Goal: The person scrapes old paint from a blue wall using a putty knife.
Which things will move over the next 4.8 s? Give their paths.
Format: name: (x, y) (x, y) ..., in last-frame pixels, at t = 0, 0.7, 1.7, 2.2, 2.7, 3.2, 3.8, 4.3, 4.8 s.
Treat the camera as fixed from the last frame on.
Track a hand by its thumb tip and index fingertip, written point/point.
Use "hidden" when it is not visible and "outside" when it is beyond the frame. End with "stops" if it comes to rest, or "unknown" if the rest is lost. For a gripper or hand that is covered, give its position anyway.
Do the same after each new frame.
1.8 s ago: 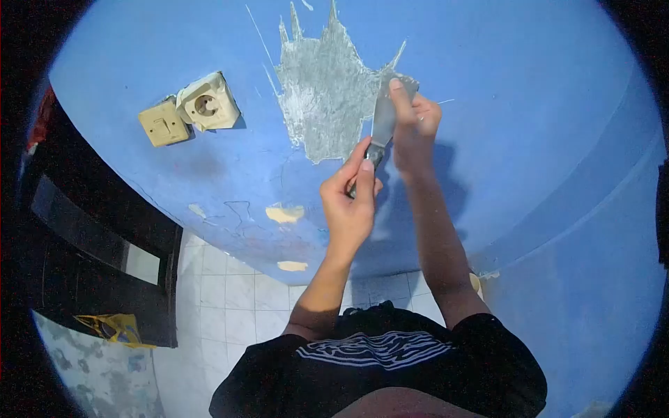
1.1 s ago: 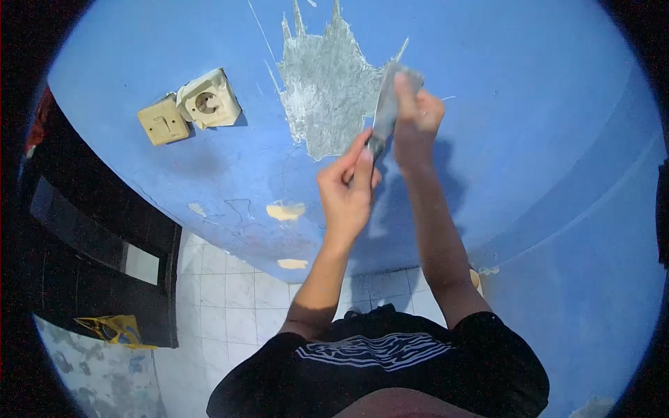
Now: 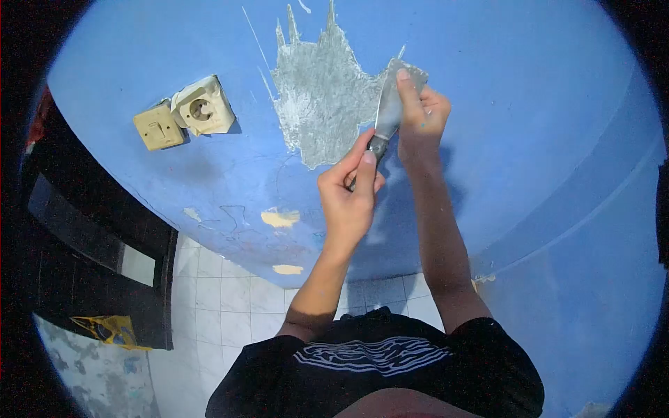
putty knife with black handle: (386, 123) (383, 130) (383, 130) (383, 121) (390, 112) (385, 127) (385, 128) (399, 109) (395, 117)
left hand: (371, 154)/(371, 132) (371, 161)/(371, 140) (371, 158)/(370, 139) (363, 147)/(366, 129) (372, 142)/(372, 126) (367, 156)/(369, 136) (369, 156)/(372, 136) (384, 141)/(379, 120) (384, 153)/(382, 133)
right hand: (403, 74)/(395, 98) (400, 81)/(396, 109) (400, 77)/(398, 107) (404, 69)/(402, 106) (405, 66)/(403, 95) (400, 76)/(397, 107) (402, 76)/(399, 108) (415, 61)/(410, 94) (408, 69)/(401, 94)

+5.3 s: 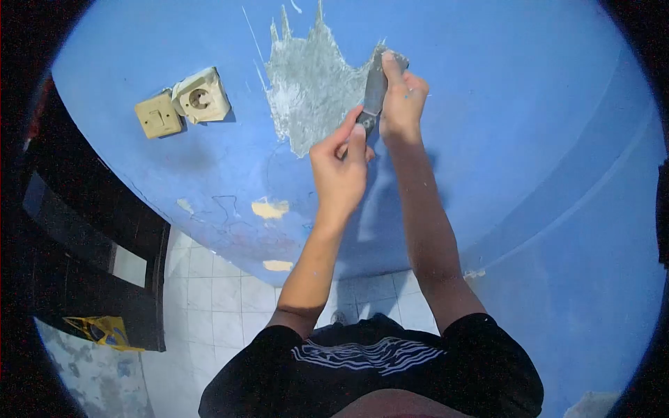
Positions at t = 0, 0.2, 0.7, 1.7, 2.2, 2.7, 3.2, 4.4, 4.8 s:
putty knife with black handle: (372, 103) (373, 108) (387, 102) (344, 142) (351, 123) (350, 138) (351, 131) (353, 122) (356, 122)
left hand: (361, 127)/(362, 108) (362, 135)/(360, 116) (388, 128)/(379, 109) (344, 164)/(337, 143) (349, 156)/(342, 135) (349, 165)/(342, 144) (349, 155)/(342, 136) stops
right hand: (388, 55)/(384, 81) (384, 61)/(380, 89) (389, 49)/(385, 73) (354, 113)/(350, 137) (406, 292)/(408, 289) (415, 312)/(414, 317) (411, 335)/(414, 335) stops

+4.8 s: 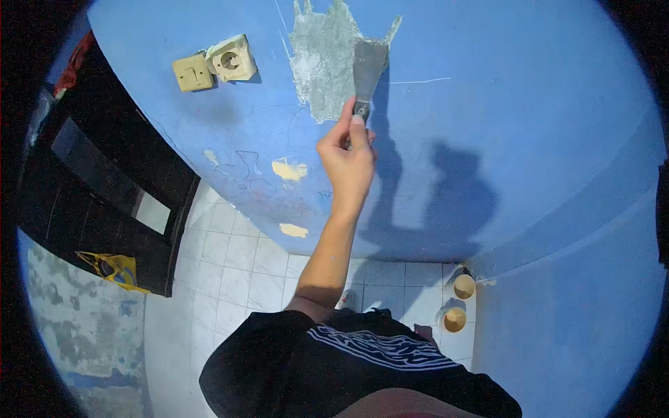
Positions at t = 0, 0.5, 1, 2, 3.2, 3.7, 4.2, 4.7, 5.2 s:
putty knife with black handle: (365, 91) (364, 91) (363, 91) (370, 91) (372, 94) (379, 89) (375, 89) (364, 89) (371, 89)
left hand: (358, 119)/(355, 101) (357, 119)/(354, 101) (359, 117)/(354, 98) (301, 304)/(298, 298) (310, 307)/(309, 302) (315, 318)/(314, 313) (312, 317)/(311, 313) stops
right hand: (405, 322)/(407, 327) (412, 327)/(417, 328) (402, 252)/(401, 247) (364, 94)/(358, 118) (368, 94)/(362, 119) (375, 91)/(370, 116) (371, 89)/(368, 118) (362, 85)/(357, 113) (366, 89)/(360, 117)

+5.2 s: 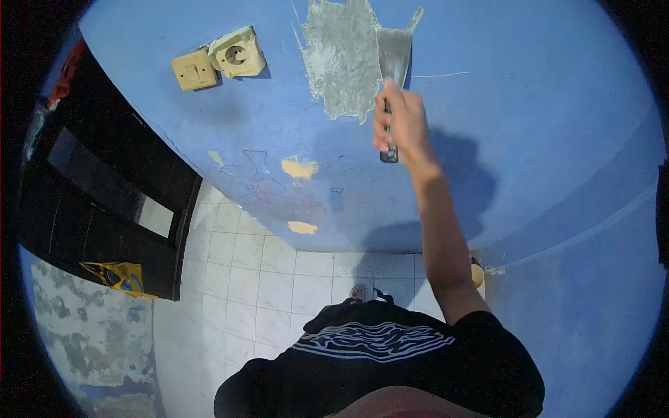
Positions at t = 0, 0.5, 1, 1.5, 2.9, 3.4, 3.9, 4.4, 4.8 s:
putty knife with black handle: (393, 84) (393, 85) (379, 100) (371, 88) (377, 88) (384, 86) (380, 84) (376, 84) (362, 94)
left hand: (324, 316)/(322, 312) (324, 321)/(322, 319) (333, 259)/(332, 258) (358, 124)/(351, 96) (376, 110)/(372, 96) (380, 110)/(377, 97) (376, 109)/(371, 94) (376, 115)/(365, 96) (361, 111)/(351, 99)
right hand: (388, 84)/(382, 113) (390, 78)/(385, 108) (380, 88)/(363, 113) (393, 86)/(387, 92) (391, 71)/(394, 49) (392, 69)/(396, 47) (387, 69)/(387, 47) (386, 62)/(387, 40) (376, 69)/(377, 48)

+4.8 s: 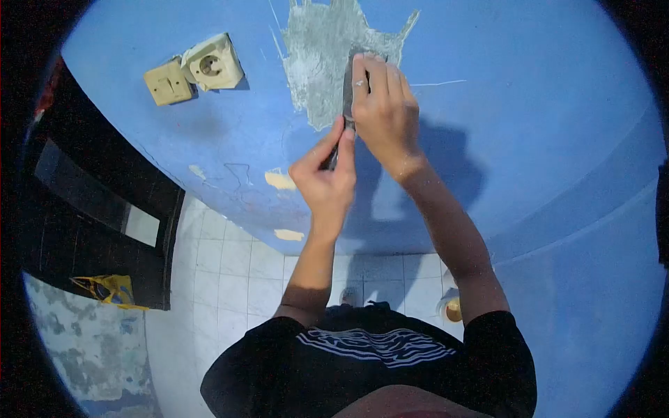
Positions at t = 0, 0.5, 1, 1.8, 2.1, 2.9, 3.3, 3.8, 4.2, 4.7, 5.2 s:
putty knife with black handle: (350, 109) (362, 94) (355, 109) (361, 94) (360, 104) (371, 72) (369, 101) (372, 94) (385, 97) (360, 112) (333, 84)
left hand: (349, 128)/(338, 113) (361, 123)/(349, 106) (355, 129)/(343, 113) (359, 120)/(347, 104) (359, 126)/(348, 110) (369, 107)/(357, 88) (370, 132)/(358, 114) (375, 120)/(361, 104) (389, 125)/(372, 108) (364, 131)/(349, 115) (323, 108)/(314, 91)
right hand: (366, 79)/(367, 56) (376, 75)/(378, 48) (368, 92)/(366, 60) (371, 80)/(371, 51) (369, 87)/(369, 60) (378, 60)/(380, 32) (375, 84)/(374, 60) (384, 70)/(375, 45) (385, 80)/(382, 56) (373, 85)/(373, 65) (350, 68)/(358, 42)

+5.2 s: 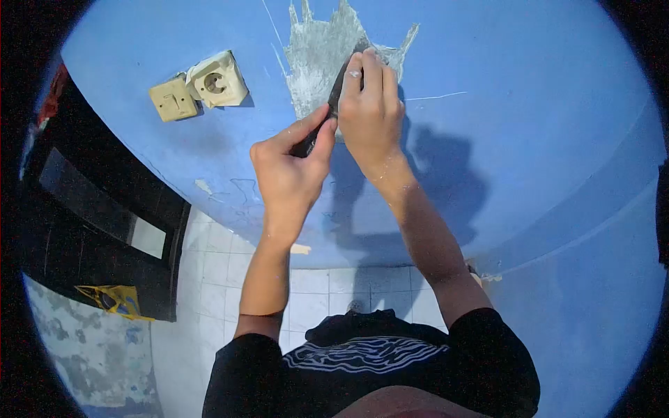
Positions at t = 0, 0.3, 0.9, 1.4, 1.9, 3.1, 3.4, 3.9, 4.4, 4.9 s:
putty knife with black handle: (336, 101) (323, 92) (321, 86) (322, 101) (330, 96) (329, 109) (334, 98) (337, 97) (336, 99) (325, 113)
left hand: (327, 126)/(317, 109) (311, 116)/(303, 101) (306, 109)/(300, 91) (309, 123)/(303, 108) (321, 118)/(315, 100) (325, 129)/(316, 110) (322, 125)/(316, 106) (326, 121)/(319, 104) (323, 126)/(317, 110) (319, 134)/(314, 116)
right hand: (352, 84)/(359, 59) (344, 82)/(353, 55) (342, 73)/(347, 47) (338, 81)/(342, 60) (348, 75)/(353, 54) (343, 86)/(349, 67) (347, 82)/(354, 59) (350, 82)/(357, 58) (348, 85)/(356, 61) (339, 102)/(348, 71)

